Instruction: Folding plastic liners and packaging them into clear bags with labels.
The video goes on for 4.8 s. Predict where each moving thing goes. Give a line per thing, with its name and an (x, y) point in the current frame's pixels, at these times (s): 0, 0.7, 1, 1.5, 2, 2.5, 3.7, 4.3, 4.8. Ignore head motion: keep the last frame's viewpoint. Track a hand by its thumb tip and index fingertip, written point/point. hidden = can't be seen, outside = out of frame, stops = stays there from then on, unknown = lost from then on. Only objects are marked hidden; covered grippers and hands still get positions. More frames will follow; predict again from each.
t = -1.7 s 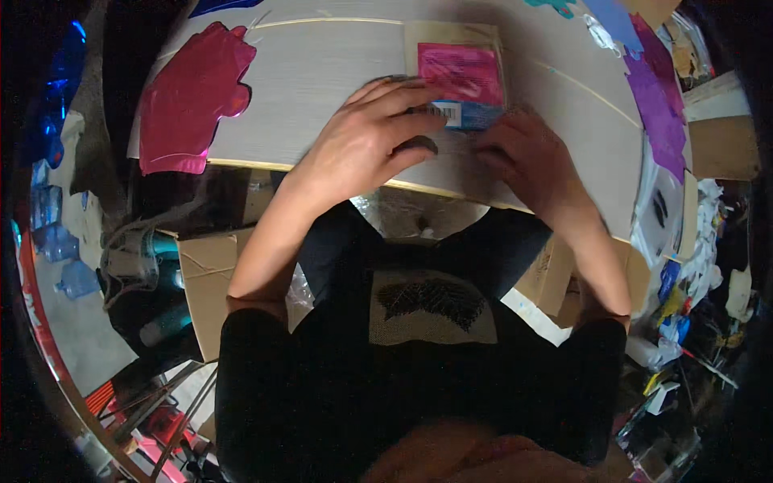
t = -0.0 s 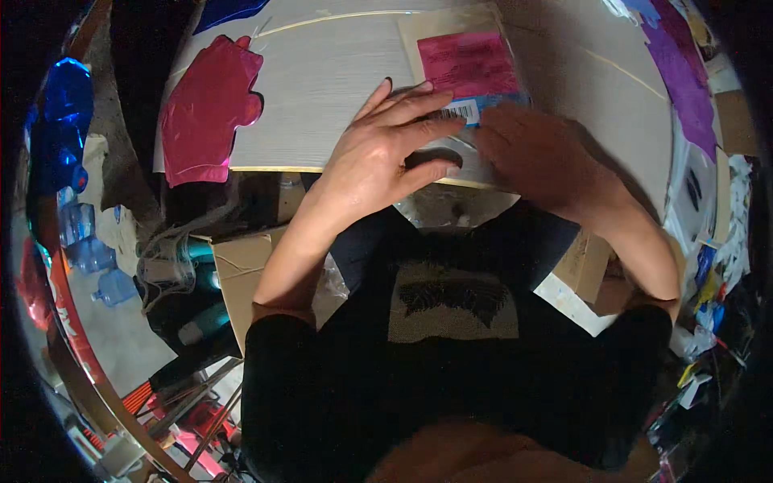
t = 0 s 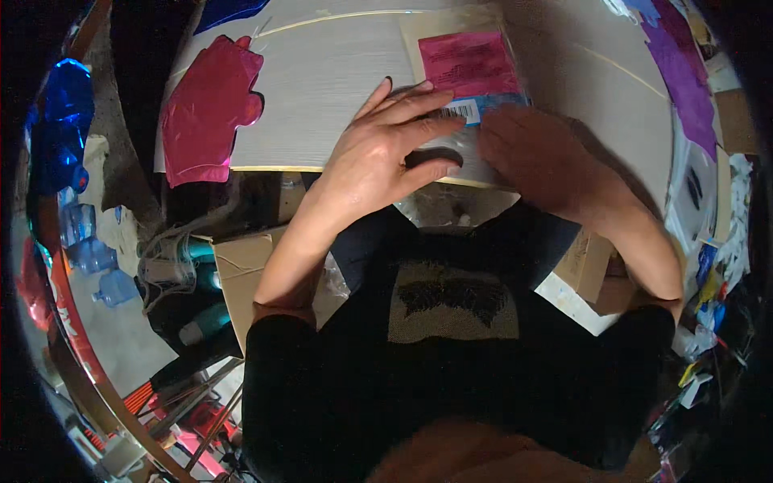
clear bag with folded pink foil and barcode label: (467, 72) (457, 113) (464, 113) (454, 106) (452, 110) (480, 155) hidden hidden hidden
left hand: (445, 168)/(453, 126) (421, 191)/(425, 161) (421, 177)/(426, 162) (420, 171)/(422, 146) (424, 188)/(446, 157) (425, 214)/(443, 200) (410, 104)/(405, 81) (430, 212)/(418, 170) (371, 251)/(375, 223)
right hand: (502, 162)/(494, 147) (539, 265)/(541, 244) (524, 198)/(529, 180) (511, 164)/(528, 164) (495, 220)/(489, 183) (515, 251)/(512, 228) (684, 274)/(691, 265) (531, 35)/(527, 21) outside

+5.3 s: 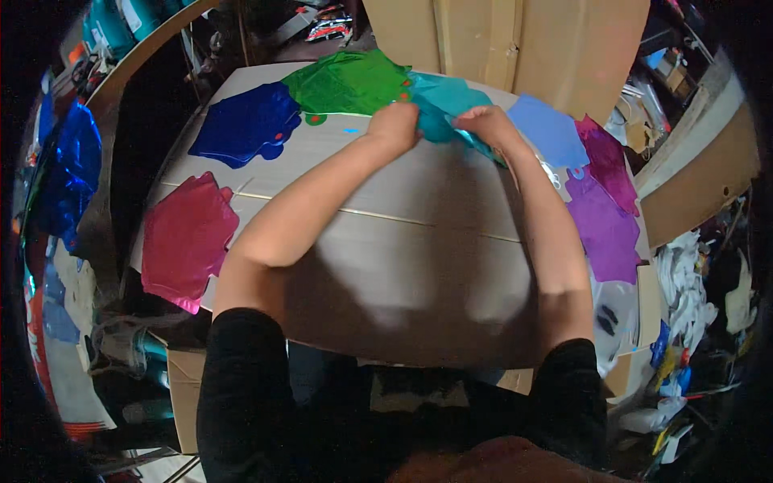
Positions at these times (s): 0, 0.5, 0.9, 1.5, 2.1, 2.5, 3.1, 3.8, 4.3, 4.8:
teal foil balloon: (449, 104) (464, 111) (539, 49) (353, 56) (349, 61) (355, 56) (373, 56) (305, 67) (251, 83) (231, 107)
green foil balloon: (348, 82) (348, 82) (348, 82) (319, 86) (336, 95) (342, 86) (347, 81) outside (225, 106) (222, 131)
dark blue foil balloon: (246, 124) (246, 124) (246, 124) (246, 124) (246, 124) (246, 124) (246, 124) (246, 124) (246, 124) (242, 142)
left hand: (413, 129)/(408, 125) (428, 137)/(438, 128) (463, 158)/(464, 141) (327, 115)/(325, 110) (324, 101)/(321, 81) (331, 103)/(337, 95) (326, 103)/(327, 99) (363, 113)/(356, 101) (224, 156)/(227, 140) (228, 140)/(227, 139)
right hand: (452, 122)/(465, 127) (463, 115)/(469, 119) (593, 39)/(587, 41) (367, 84)/(366, 85) (350, 87)/(358, 92) (348, 82)/(354, 84) (362, 68)/(363, 74) outside (252, 118)/(240, 113) (244, 140)/(246, 139)

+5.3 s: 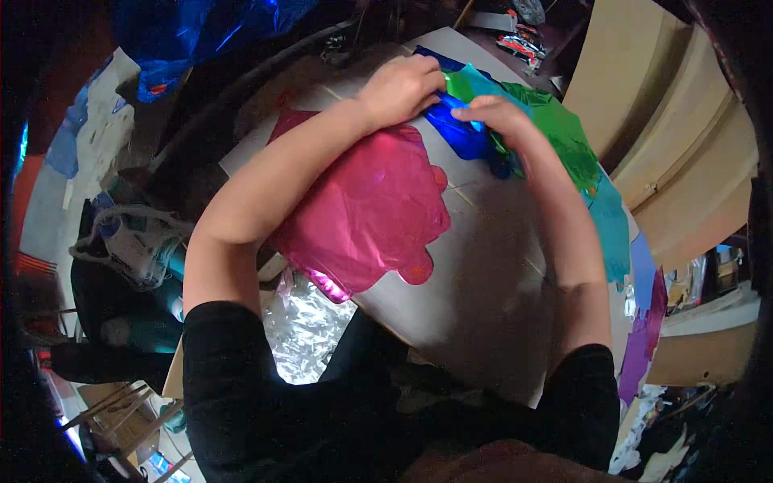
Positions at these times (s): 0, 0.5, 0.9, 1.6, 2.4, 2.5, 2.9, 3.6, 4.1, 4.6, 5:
teal foil balloon: (486, 87) hidden hidden (388, 170) (406, 164) (406, 162) (401, 160) (393, 159) (406, 150) (408, 144) (462, 194)
green foil balloon: (460, 87) hidden hidden (311, 164) (330, 151) (332, 151) (326, 159) (319, 154) (359, 145) (366, 143) (410, 203)
dark blue foil balloon: (459, 123) (580, 74) (520, 123) (283, 238) (292, 229) (298, 222) (309, 221) (324, 229) (308, 184) (309, 174) (381, 94)
pink foil balloon: (368, 208) (368, 208) (368, 208) (368, 208) (368, 208) (363, 238) (361, 227) (348, 219) (380, 216) (388, 214) (387, 155)
left hand: (437, 101)/(439, 87) (429, 128)/(428, 121) (354, 150)/(370, 125) (282, 232)/(288, 216) (305, 264)/(304, 231) (309, 245)/(310, 223) (313, 248)/(315, 225) (328, 217)/(319, 207) (334, 264)/(317, 249) (353, 282)/(331, 250) (346, 251)/(332, 221)
right hand: (456, 111)/(464, 118) (620, 77)/(616, 83) (513, 75)/(511, 55) (332, 250)/(336, 223) (348, 228)/(350, 220) (350, 226)/(353, 217) (347, 237)/(350, 228) (354, 228)/(364, 217) (369, 206)/(374, 210) (394, 207)/(371, 195) (438, 137)/(424, 137)

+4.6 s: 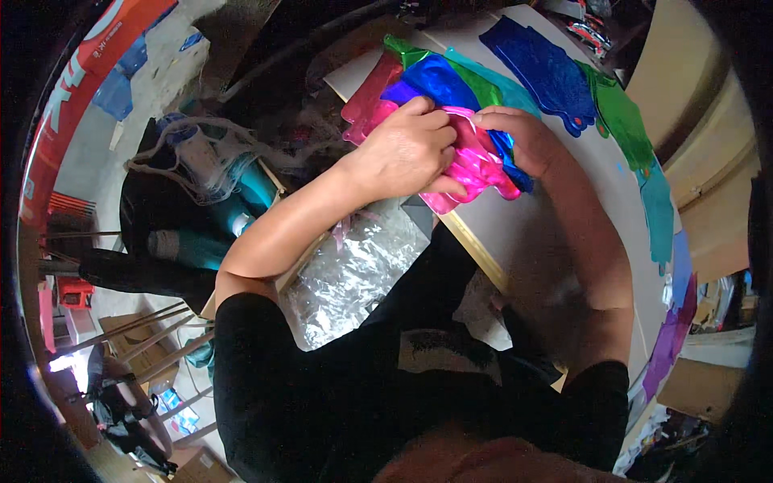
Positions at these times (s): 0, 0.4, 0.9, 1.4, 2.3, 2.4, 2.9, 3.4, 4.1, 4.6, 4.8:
teal foil balloon: (507, 87) (547, 132) (591, 197) (621, 263) (601, 254) (595, 250) (593, 243) (615, 278) (627, 268) (635, 259) (635, 259)
green foil balloon: (471, 80) (502, 132) (536, 207) (558, 280) (552, 277) (550, 277) (542, 269) (572, 295) hidden hidden hidden
dark blue foil balloon: (435, 85) (499, 36) (572, 123) (625, 233) (623, 214) hidden hidden hidden hidden hidden hidden
pink foil balloon: (469, 157) (474, 104) (682, 168) (660, 245) (655, 235) (650, 230) hidden hidden hidden hidden hidden
purple foil balloon: hidden hidden hidden (663, 355) (663, 355) (663, 355) (663, 355) (663, 355) (654, 367) (664, 370) (658, 381)
left hand: (451, 193)/(435, 161) (443, 169)/(433, 141) (442, 170)/(438, 136) (542, 284)/(580, 236) (556, 244)/(583, 193) (562, 234)/(586, 190) (584, 221)/(602, 188) (624, 315)/(644, 312) (666, 344)/(670, 340) (661, 358)/(665, 357) (657, 362)/(662, 365)
right hand: (488, 139)/(470, 125) (532, 86)/(518, 85) (712, 155)/(713, 146) (572, 337)/(574, 316) (609, 293)/(631, 259) (605, 292)/(626, 257) (604, 283)/(627, 255) (640, 380)/(655, 366) (659, 374)/(658, 376) (660, 371)/(653, 370) (665, 377)/(659, 374)

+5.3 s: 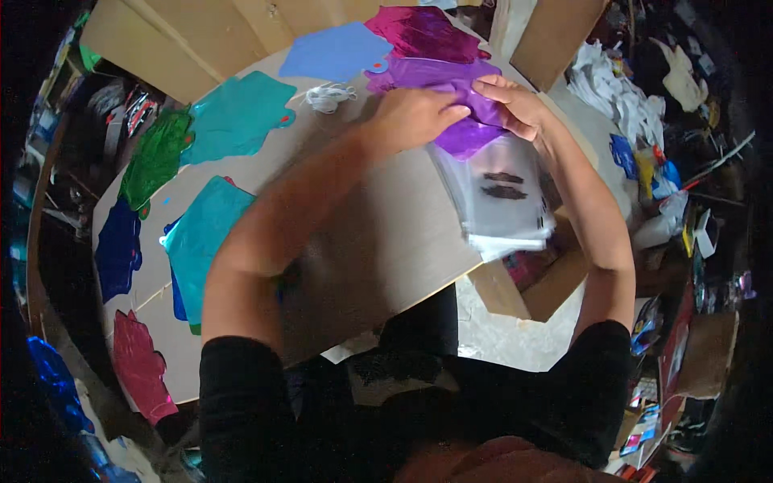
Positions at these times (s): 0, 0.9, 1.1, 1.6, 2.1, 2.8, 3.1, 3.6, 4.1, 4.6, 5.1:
purple foil balloon: (461, 109) outside (425, 7) outside (445, 37) (426, 31) (420, 28) outside (414, 8) (366, 34) (356, 32)
magenta foil balloon: (425, 34) (425, 34) (425, 34) (425, 34) (425, 34) (421, 51) (440, 52) outside (364, 1) (329, 39) (328, 37)
light blue foil balloon: (336, 53) (336, 53) (336, 53) (336, 53) (336, 53) (336, 53) (336, 53) (336, 53) (343, 53) (303, 50) (330, 61)
left hand: (461, 111)/(446, 96) (450, 137)/(442, 124) (452, 119)/(442, 102) (446, 113)/(439, 89) (446, 114)/(439, 89) (444, 111)/(438, 90) (433, 69)/(429, 60) (434, 71)/(428, 59) (316, 70)/(323, 63) (315, 69)/(312, 69) (315, 68)/(311, 42)
right hand: (474, 78)/(477, 87) outside outside outside (470, 65)/(456, 57) (444, 53)/(448, 55) (445, 48)/(450, 50) outside (374, 14)/(354, 6) (329, 68)/(334, 62) (332, 55)/(336, 59)

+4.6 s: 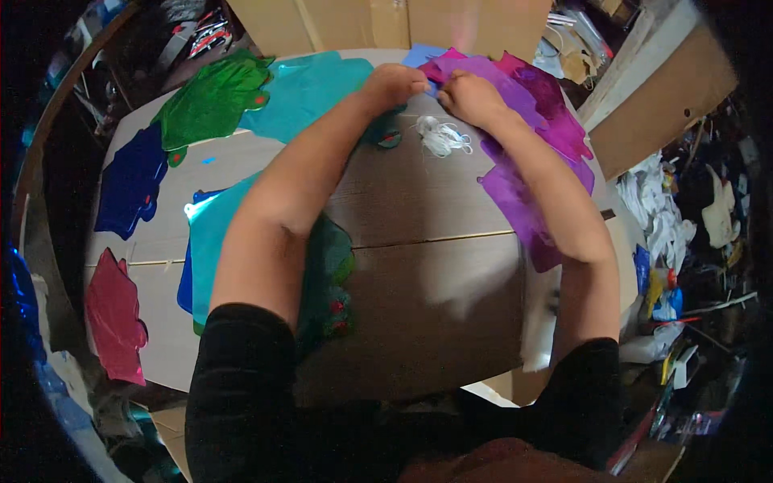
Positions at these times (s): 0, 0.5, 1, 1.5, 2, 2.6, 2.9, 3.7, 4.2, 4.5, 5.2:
magenta foil balloon: (453, 63) (447, 60) (456, 53) (467, 141) (467, 310) (419, 386) (298, 279) (250, 304) (252, 326) (264, 307) (261, 349)
light blue foil balloon: (425, 63) (450, 89) (454, 82) (568, 38) (496, 98) (314, 272) (219, 270) (213, 221) (223, 233) (234, 207) (231, 370)
left hand: (428, 89)/(423, 86) (431, 90)/(440, 60) (423, 104)/(428, 103) (429, 100)/(430, 98) (401, 205)/(419, 190) (359, 246)/(384, 214) (210, 231)/(224, 208) (228, 320)/(175, 268) (230, 312)/(180, 254) (249, 298)/(199, 238) (250, 287)/(221, 237)
right hand: (443, 96)/(449, 90) (451, 83)/(451, 88) (473, 58)/(472, 65) (581, 4)/outside (409, 320)/(392, 297) (483, 199)/(470, 183) (350, 161)/(342, 157) (344, 211)/(333, 184) (329, 297)/(332, 245) (316, 212)/(316, 158) (307, 256)/(306, 205)

